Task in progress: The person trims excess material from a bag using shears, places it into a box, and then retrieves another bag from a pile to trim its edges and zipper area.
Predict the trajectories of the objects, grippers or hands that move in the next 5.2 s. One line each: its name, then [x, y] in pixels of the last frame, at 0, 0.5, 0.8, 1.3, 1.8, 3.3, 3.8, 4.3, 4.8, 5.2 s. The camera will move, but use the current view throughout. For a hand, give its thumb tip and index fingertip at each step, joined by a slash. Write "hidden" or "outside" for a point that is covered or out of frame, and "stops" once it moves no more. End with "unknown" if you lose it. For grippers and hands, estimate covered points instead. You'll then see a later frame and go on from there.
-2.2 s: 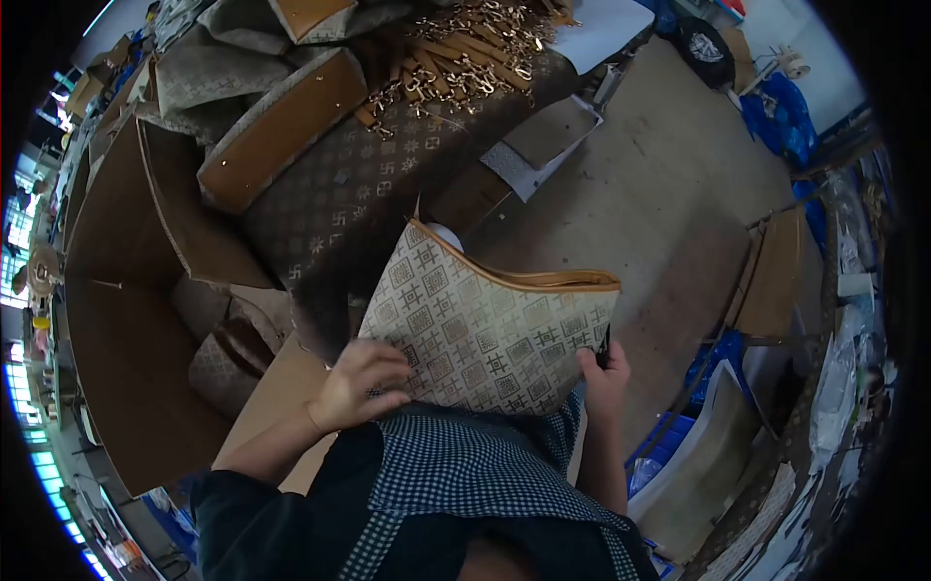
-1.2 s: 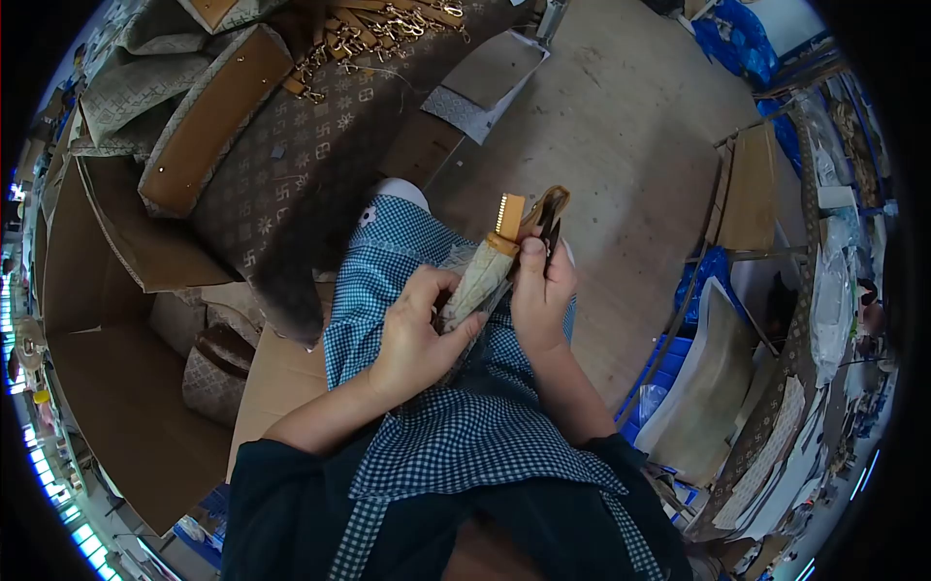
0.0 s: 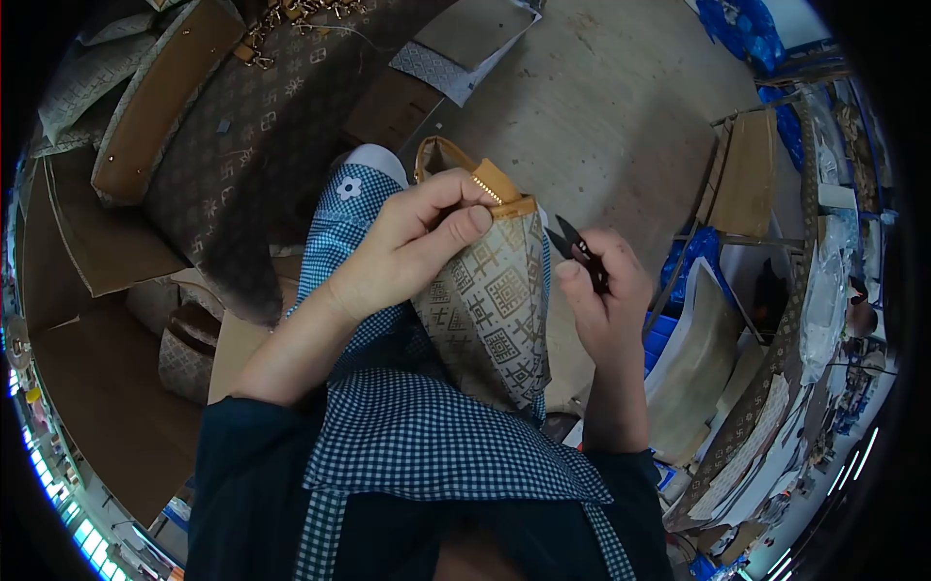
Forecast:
beige patterned bag with tan trim: [484, 283] [482, 287] [481, 292] [481, 295] [480, 295] [468, 297] [471, 255] [508, 273] [503, 273] [499, 274]
small black thread shears: [577, 251] [554, 238] [554, 241] [570, 253] [571, 253] [542, 302] [589, 287] [574, 303] stops
left hand: [489, 220]/[494, 221] [495, 226]/[504, 219] [498, 230]/[502, 226] [498, 226]/[504, 225] [500, 232]/[508, 229] [477, 294]/[493, 269] [535, 303]/[530, 290] [556, 282]/[557, 272] unknown
right hand: [558, 262]/[572, 244] [541, 259]/[562, 232] [543, 260]/[563, 235] [560, 268]/[580, 248] [560, 271]/[580, 243] [503, 325]/[535, 265] [536, 295]/[581, 246] [566, 322]/[565, 317] [563, 315]/[566, 314] [557, 311]/[564, 310]

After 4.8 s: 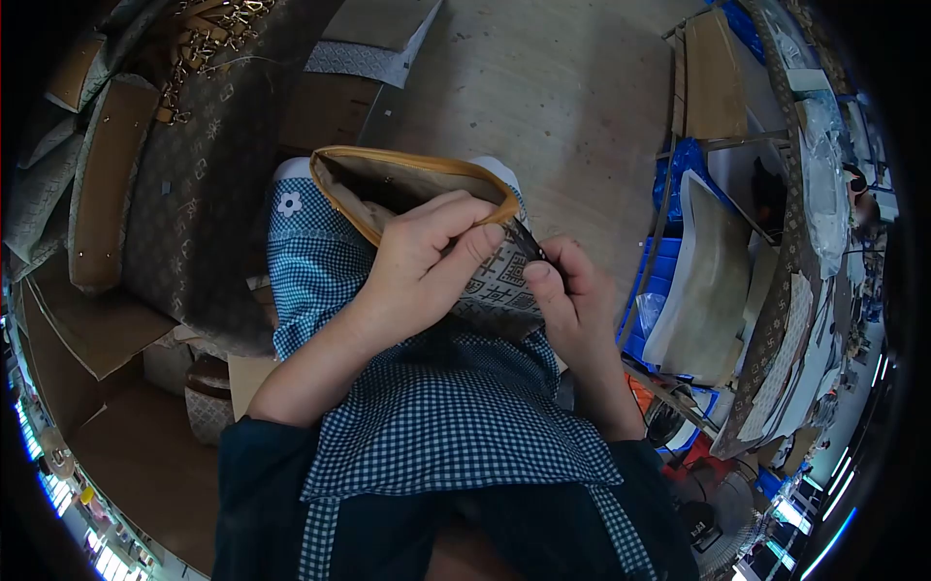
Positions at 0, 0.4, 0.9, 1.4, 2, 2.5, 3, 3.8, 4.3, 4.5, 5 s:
beige patterned bag with tan trim: [442, 241] [439, 243] [433, 241] [432, 243] [438, 241] [432, 243] [432, 232] [330, 233] [359, 225] stops
small black thread shears: [531, 247] [530, 244] [528, 243] [528, 242] [553, 256] [548, 258] [553, 246] [513, 273] [534, 279] [542, 286] [552, 288]
right hand: [525, 266]/[532, 264] [518, 263]/[528, 260] [515, 259]/[522, 256] [516, 258]/[520, 256] [547, 274]/[549, 278] [542, 276]/[547, 279] [550, 266]/[548, 273] [512, 293]/[515, 287] [533, 298]/[535, 297] [544, 303]/[550, 304] [551, 302]/[561, 301]

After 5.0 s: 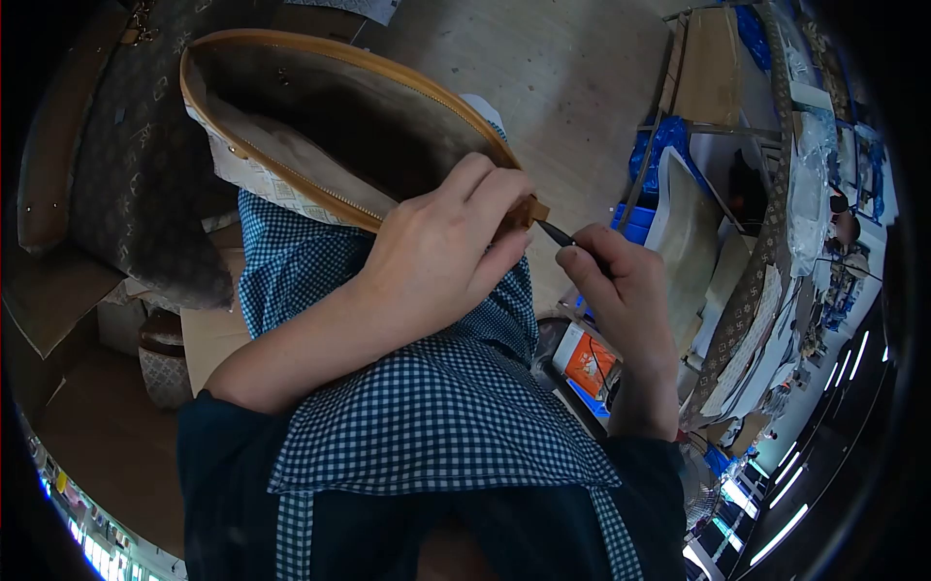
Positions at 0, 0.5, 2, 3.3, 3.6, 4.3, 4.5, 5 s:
small black thread shears: [563, 240] [577, 232] [588, 201] [510, 159] [507, 160] [530, 175] [516, 163] [510, 149]
left hand: [520, 229]/[521, 195] [532, 200]/[524, 197] [530, 180]/[521, 178] [462, 238]/[462, 228] [461, 232]/[459, 228] [507, 266]/[473, 234] [514, 266]/[478, 215] [486, 212]/[498, 200]
right hand: [563, 254]/[569, 255] [577, 248]/[586, 246] [596, 212]/[622, 216] [491, 184]/[476, 191] [492, 181]/[473, 192] [520, 201]/[523, 200] [501, 183]/[502, 196] [501, 175]/[486, 182]

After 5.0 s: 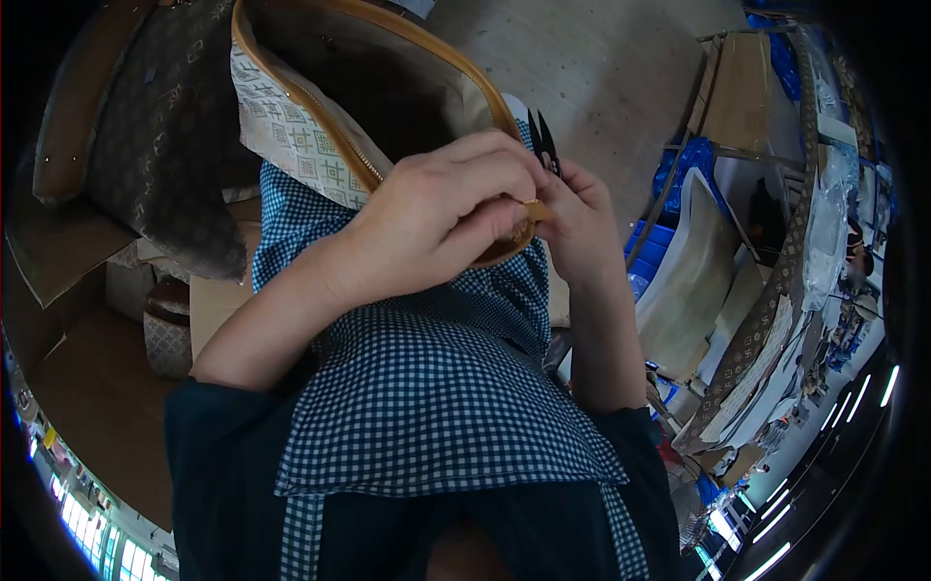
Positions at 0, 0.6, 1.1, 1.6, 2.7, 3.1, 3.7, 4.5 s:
small black thread shears: [544, 147] [547, 145] [547, 146] [586, 198] [555, 218] stops
left hand: [517, 204]/[530, 193] [497, 228]/[509, 211] [494, 221]/[491, 213] [498, 216]/[486, 208] [504, 218]/[494, 208] stops
right hand: [532, 171]/[517, 176] [530, 165]/[517, 167] [527, 165]/[519, 168] [584, 219]/[586, 202] [586, 237]/[600, 226] [582, 234]/[600, 228] [583, 234]/[596, 227] [583, 231]/[595, 222]

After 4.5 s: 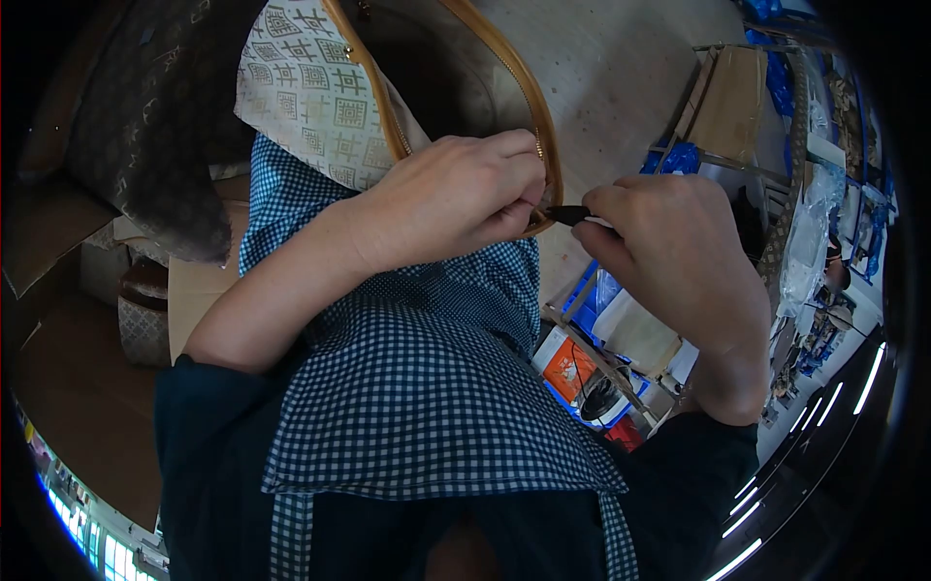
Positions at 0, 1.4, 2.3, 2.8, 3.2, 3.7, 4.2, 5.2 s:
beige patterned bag with tan trim: [390, 105] [386, 109] [320, 217] [92, 340] [69, 341] [67, 249] [71, 227] [71, 227]
small black thread shears: [572, 215] [611, 116] [542, 93] [490, 81] [452, 62] [415, 67] [431, 84] [539, 135]
left hand: [520, 211]/[515, 202] [516, 255]/[533, 197] [188, 296]/[150, 288] [82, 423]/[78, 413] [49, 390]/[48, 383] [45, 260]/[46, 262] unknown
right hand: [599, 231]/[610, 223] [602, 131]/[593, 143] [598, 139]/[578, 133] [465, 107]/[458, 114] [423, 89]/[419, 105] [392, 76]/[395, 94] [403, 89]/[410, 99] [516, 132]/[503, 138]

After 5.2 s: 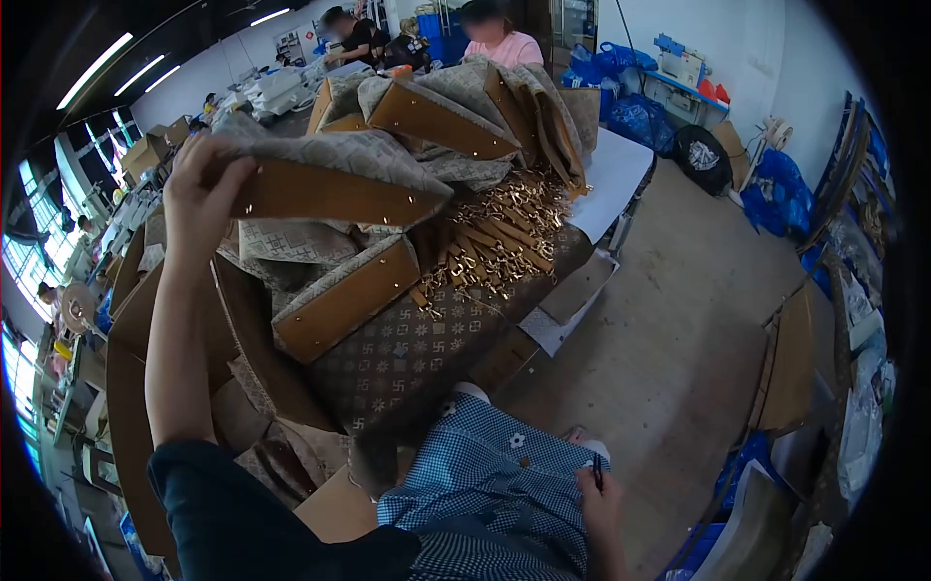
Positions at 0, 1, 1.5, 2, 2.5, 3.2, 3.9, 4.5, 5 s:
small black thread shears: [598, 474] [619, 486] [627, 449] [607, 435] [582, 482] [596, 483] [586, 474] stops
beige patterned bag with tan trim: [332, 177] [517, 482] [526, 489] [543, 495] [531, 506] stops
left hand: [241, 166]/[234, 154] [434, 441]/[431, 432] [493, 501]/[531, 448] [576, 507]/[572, 469] [558, 475]/[561, 460] [554, 462]/[565, 460] stops
right hand: [584, 473]/[578, 476] [598, 499]/[598, 490] [612, 459]/[612, 466] [594, 439]/[591, 438] [569, 483]/[561, 487] [586, 490]/[593, 473] [584, 487]/[589, 471] [585, 485]/[591, 469] [579, 481]/[586, 464]

